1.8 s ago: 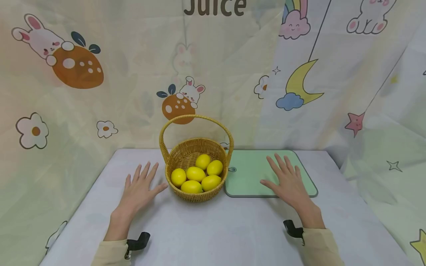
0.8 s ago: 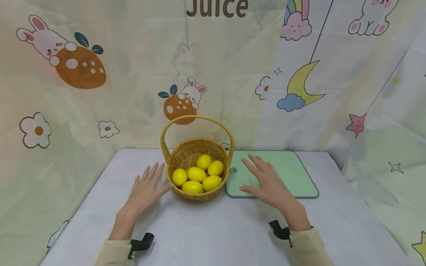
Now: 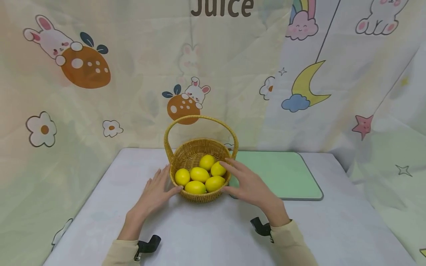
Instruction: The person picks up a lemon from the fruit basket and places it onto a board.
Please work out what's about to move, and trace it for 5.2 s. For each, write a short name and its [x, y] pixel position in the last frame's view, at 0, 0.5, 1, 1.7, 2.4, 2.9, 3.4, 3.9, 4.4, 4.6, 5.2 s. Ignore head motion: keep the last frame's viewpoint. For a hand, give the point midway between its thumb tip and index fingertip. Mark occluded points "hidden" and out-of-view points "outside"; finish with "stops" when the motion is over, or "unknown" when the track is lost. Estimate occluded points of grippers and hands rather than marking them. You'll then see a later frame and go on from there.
yellow lemon: [215, 184] [215, 184] [213, 183] [212, 184] [211, 181] [217, 174] [238, 169] [247, 168] [242, 160] stops
right hand: [222, 177] [212, 179] [208, 182] [211, 186] [211, 184] [217, 177] [237, 172] [248, 169] [242, 161] [239, 159] [239, 158]

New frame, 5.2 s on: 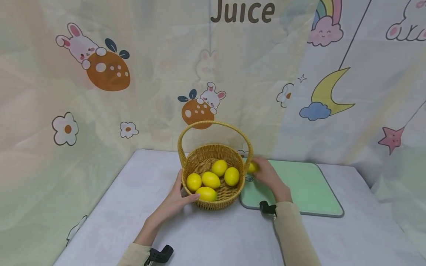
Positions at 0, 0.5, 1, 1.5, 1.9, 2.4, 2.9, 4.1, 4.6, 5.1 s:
yellow lemon: [232, 176] [232, 176] [232, 176] [232, 176] [232, 176] [232, 176] [229, 177] [223, 182] [222, 183] [225, 178]
right hand: [252, 166] [253, 164] [258, 156] [253, 153] [241, 159] [228, 170] [224, 177] [224, 182] [222, 186] [224, 181]

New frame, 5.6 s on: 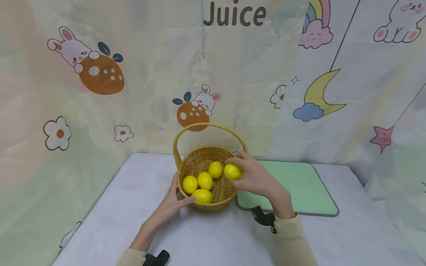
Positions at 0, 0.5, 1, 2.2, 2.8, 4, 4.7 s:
yellow lemon: [233, 171] [255, 161] [268, 159] [268, 168] [267, 169] [269, 173] [269, 173]
right hand: [231, 175] [252, 163] [267, 160] [269, 169] [268, 168] [266, 161] [255, 159]

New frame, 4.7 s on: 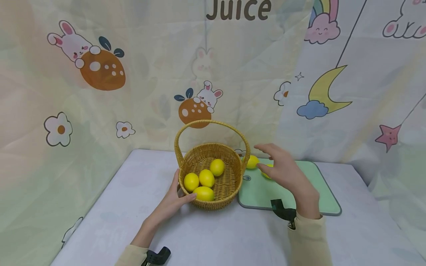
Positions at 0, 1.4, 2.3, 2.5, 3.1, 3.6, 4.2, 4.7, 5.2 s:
yellow lemon: [217, 167] [215, 167] [220, 176] [220, 177] [221, 174] [232, 172] [255, 167] [263, 166] [253, 171]
right hand: [257, 157] [215, 171] [219, 175] [220, 176] [223, 175] [234, 175] [257, 170] [261, 166] [254, 173]

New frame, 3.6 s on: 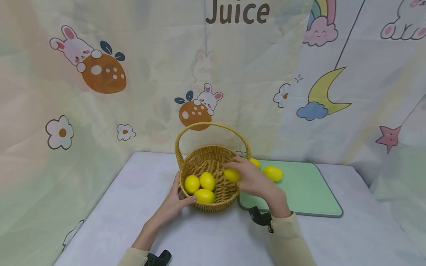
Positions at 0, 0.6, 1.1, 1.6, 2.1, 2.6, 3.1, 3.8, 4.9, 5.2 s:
yellow lemon: [232, 174] [256, 168] [264, 168] [254, 173] [250, 179] [251, 179] stops
right hand: [235, 177] [257, 172] [262, 168] [255, 175] [252, 176] [253, 177] [254, 178] [253, 177] [254, 174] [246, 174]

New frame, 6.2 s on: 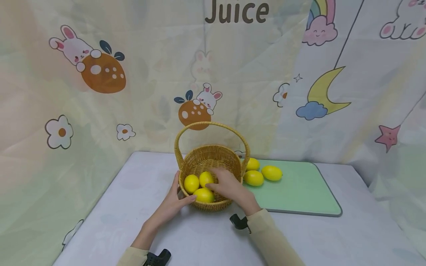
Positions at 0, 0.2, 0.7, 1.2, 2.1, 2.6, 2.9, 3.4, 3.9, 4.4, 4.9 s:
yellow lemon: [206, 180] [206, 180] [211, 181] [217, 185] [242, 178] [265, 175] [268, 179] [272, 181] stops
right hand: [207, 178] [203, 179] [208, 181] [217, 184] [241, 182] [266, 178] [270, 180] [275, 183] [276, 182] [275, 179] [276, 177]

